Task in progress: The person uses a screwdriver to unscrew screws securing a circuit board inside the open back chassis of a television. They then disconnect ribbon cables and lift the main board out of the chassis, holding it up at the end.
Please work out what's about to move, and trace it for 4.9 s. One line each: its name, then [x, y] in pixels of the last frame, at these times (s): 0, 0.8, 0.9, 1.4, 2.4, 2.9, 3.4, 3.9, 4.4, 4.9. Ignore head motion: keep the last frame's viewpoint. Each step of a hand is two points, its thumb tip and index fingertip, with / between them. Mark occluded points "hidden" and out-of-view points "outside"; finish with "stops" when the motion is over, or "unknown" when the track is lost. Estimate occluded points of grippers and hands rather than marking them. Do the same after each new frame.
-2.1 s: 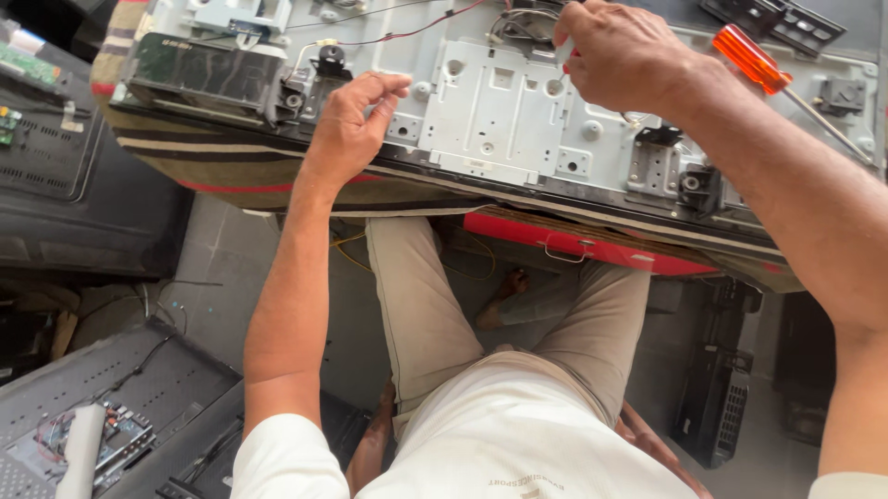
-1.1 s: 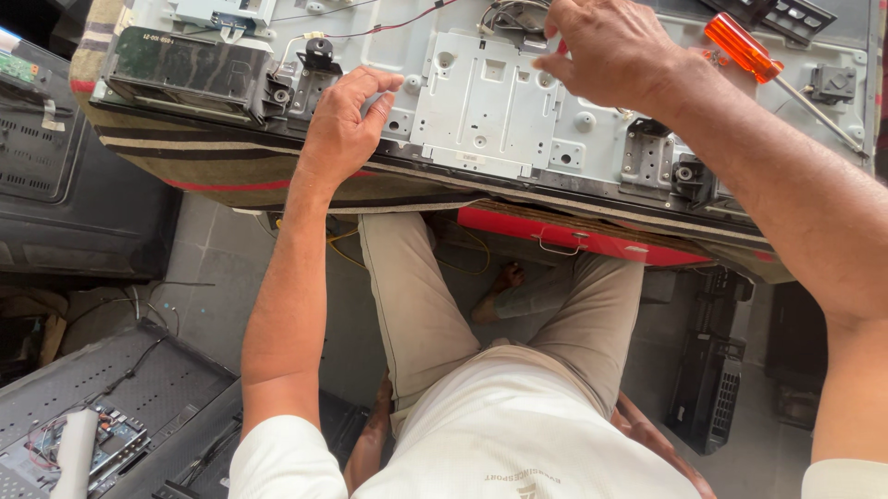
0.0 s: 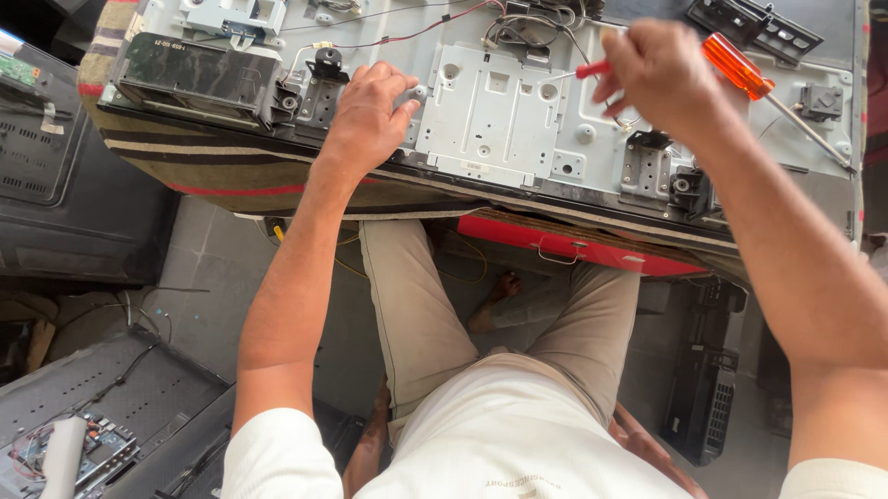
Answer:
small red screwdriver: [588, 71] [554, 194] [555, 191] [545, 174] [655, 118] [791, 30] outside outside hidden hidden
silver metal cover plate: [493, 114] [493, 114] [493, 114] [492, 114] [541, 50] [656, 11] outside outside hidden hidden
left hand: [414, 105]/[414, 84] [439, 122]/[415, 128] [438, 122]/[417, 132] [435, 114]/[419, 121] [458, 62]/[448, 65] outside/[468, 24] [420, 68]/[418, 72] [420, 69]/[417, 74] [425, 75]/[424, 78] [433, 82]/[429, 89]
right hand: [599, 43]/[605, 70] [554, 152]/[560, 141] [560, 136]/[569, 133] [546, 135]/[561, 145] [631, 73]/[631, 80] outside unknown

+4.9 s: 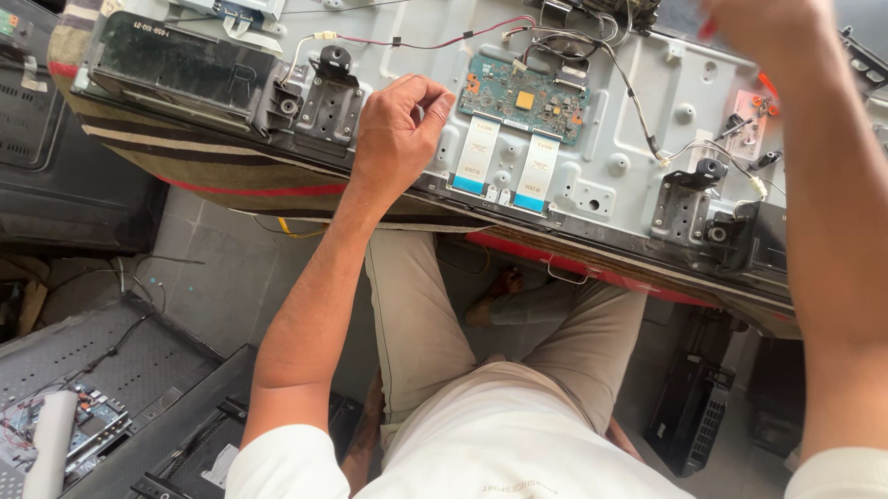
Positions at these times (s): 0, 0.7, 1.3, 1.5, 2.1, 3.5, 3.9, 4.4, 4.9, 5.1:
small red screwdriver: hidden [513, 228] [515, 226] [517, 229] [528, 248] [538, 169] [549, 174] [593, 179] [579, 241] [572, 248]
white ribbon cable with blue tip: [476, 155] [476, 155] [476, 155] [476, 155] [476, 155] [477, 123] [490, 105] [492, 110] [485, 134] [485, 134]
left hand: [452, 96]/[447, 103] [452, 205]/[449, 186] [452, 203]/[450, 187] [453, 203]/[452, 187] [455, 191]/[449, 171] [476, 133]/[474, 121] [487, 94]/[468, 125] [484, 83]/[455, 126] [502, 165]/[505, 165] [511, 173]/[520, 167]

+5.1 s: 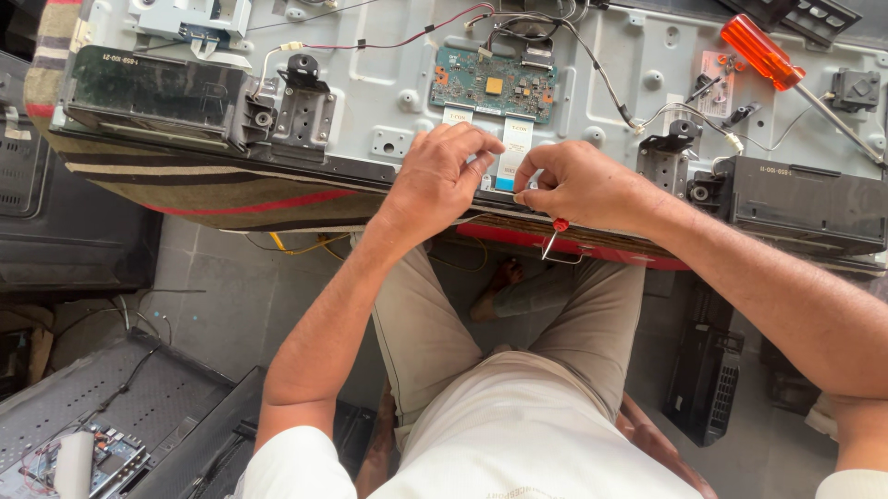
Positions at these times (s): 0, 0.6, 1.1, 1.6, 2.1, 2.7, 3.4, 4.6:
small red screwdriver: [559, 225] [556, 225] [555, 269] [574, 231] [544, 243] [577, 211] [587, 150] [633, 174]
green circuit board: [493, 85] [493, 85] [493, 85] [493, 85] [493, 85] [493, 85] [494, 82] [541, 173]
white ribbon cable with blue tip: [457, 118] [457, 118] [457, 118] [457, 118] [457, 118] [457, 118] hidden [513, 245]
white ribbon cable with blue tip: [513, 152] [513, 152] [513, 152] [518, 158] [521, 154] [520, 156] [526, 127] [606, 233]
left hand: [489, 158]/[497, 151] [490, 169]/[503, 154] [490, 185]/[499, 137] [497, 166]/[498, 118] [499, 160]/[495, 118] [514, 153]/[507, 111] [514, 113]/[509, 81] [501, 116]/[498, 64]
right hand: [528, 197]/[523, 192] [526, 197]/[521, 193] [525, 211]/[526, 175] [540, 184]/[521, 171] [512, 193]/[520, 161] [553, 165]/[527, 160] [566, 107]/[576, 83] [605, 145]/[583, 117]

